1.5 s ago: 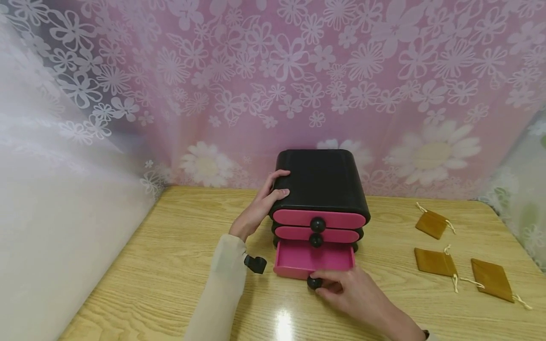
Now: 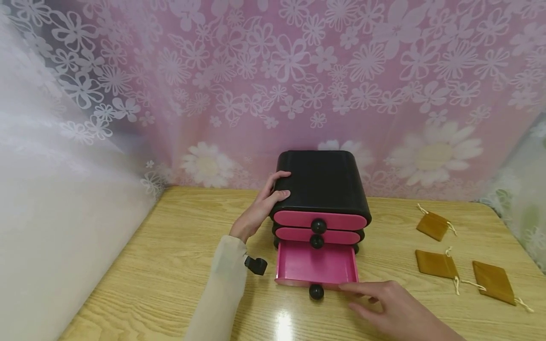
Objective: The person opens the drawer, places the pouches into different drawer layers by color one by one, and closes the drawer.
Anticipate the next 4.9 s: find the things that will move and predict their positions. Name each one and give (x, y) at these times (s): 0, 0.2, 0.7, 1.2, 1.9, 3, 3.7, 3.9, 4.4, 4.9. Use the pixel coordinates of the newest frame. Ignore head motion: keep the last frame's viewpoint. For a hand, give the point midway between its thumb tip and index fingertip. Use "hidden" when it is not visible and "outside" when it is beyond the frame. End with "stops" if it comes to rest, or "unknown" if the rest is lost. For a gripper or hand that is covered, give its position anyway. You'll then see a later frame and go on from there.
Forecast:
brown drawstring pouch: (436, 264) (436, 264) (436, 264) (436, 264) (436, 264) (433, 264) (428, 263) (426, 263) (415, 267) (395, 269)
right hand: (346, 299) (355, 295) (388, 279) (421, 266) (443, 259) (441, 269) (438, 267) (435, 266) (423, 270) (404, 275)

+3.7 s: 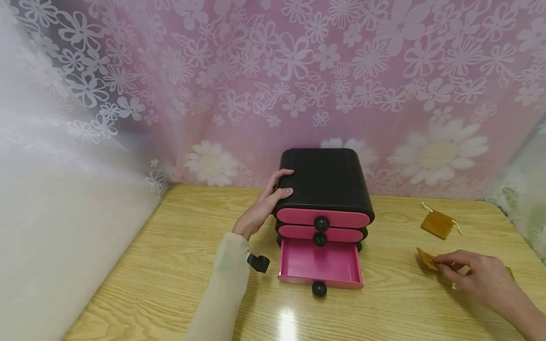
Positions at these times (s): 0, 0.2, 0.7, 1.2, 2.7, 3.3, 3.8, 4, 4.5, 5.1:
brown drawstring pouch: (432, 261) (429, 261) (418, 265) (398, 268) (338, 264) (327, 262) (325, 262) (325, 262) (320, 263) (320, 264)
right hand: (442, 265) (439, 265) (426, 269) (408, 274) (350, 268) (338, 266) (336, 265) stops

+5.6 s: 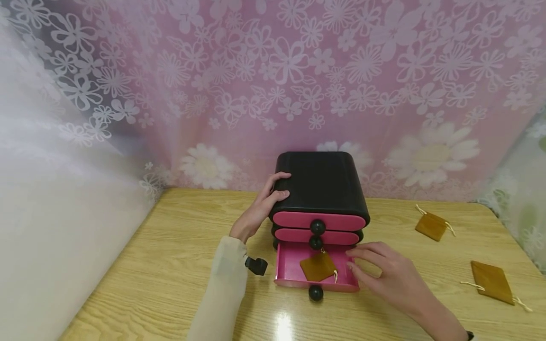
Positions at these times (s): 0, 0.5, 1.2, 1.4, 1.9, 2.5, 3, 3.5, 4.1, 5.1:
right hand: (353, 263) (374, 257) (414, 250) (424, 249) (448, 246) (478, 247) (484, 256) (483, 263) (481, 273) (478, 275)

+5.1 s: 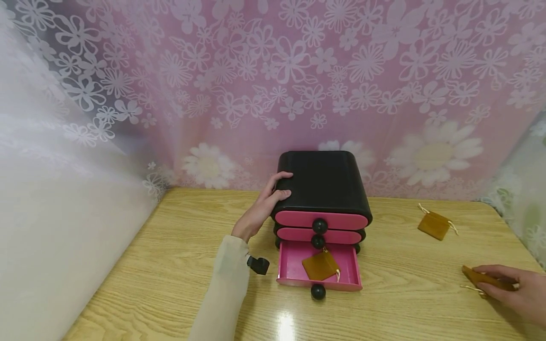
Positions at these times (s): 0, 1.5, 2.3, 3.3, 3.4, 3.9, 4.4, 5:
brown drawstring pouch: (486, 280) (441, 266) (408, 262) (364, 261) (359, 261) (348, 261) (340, 262) (330, 264)
right hand: (481, 274) (437, 264) (407, 263) (365, 261) (360, 261) (350, 262) (342, 262) (333, 266)

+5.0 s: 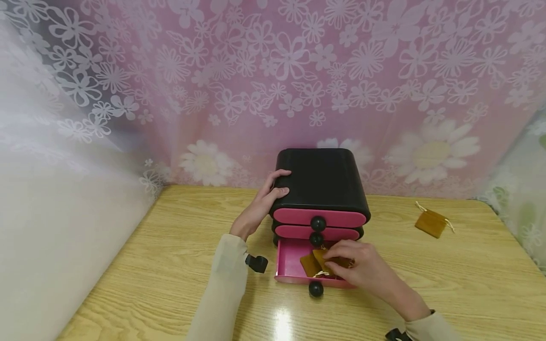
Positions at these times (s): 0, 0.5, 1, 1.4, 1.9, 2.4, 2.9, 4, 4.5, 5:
brown drawstring pouch: (328, 261) (316, 261) stops
right hand: (331, 264) (329, 264) (371, 253) (408, 241) (434, 224) (440, 218) (442, 218) (437, 225) stops

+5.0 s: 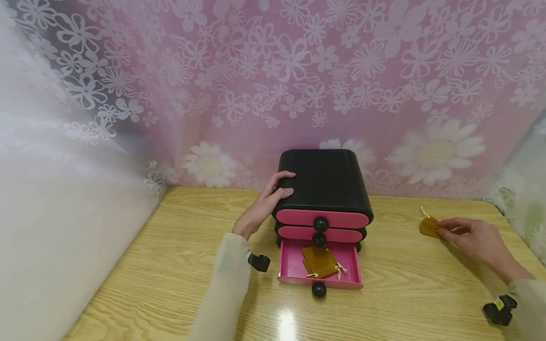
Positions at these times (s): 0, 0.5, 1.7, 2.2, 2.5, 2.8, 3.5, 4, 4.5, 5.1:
small brown drawstring pouch: (432, 227) (430, 228) (411, 243) (398, 251) (392, 254) (383, 259) (365, 267) (351, 267) (341, 265) (334, 264)
right hand: (441, 228) (441, 228) (427, 247) (415, 257) (407, 262) (399, 266) (383, 272) (367, 270) (356, 268) (348, 267)

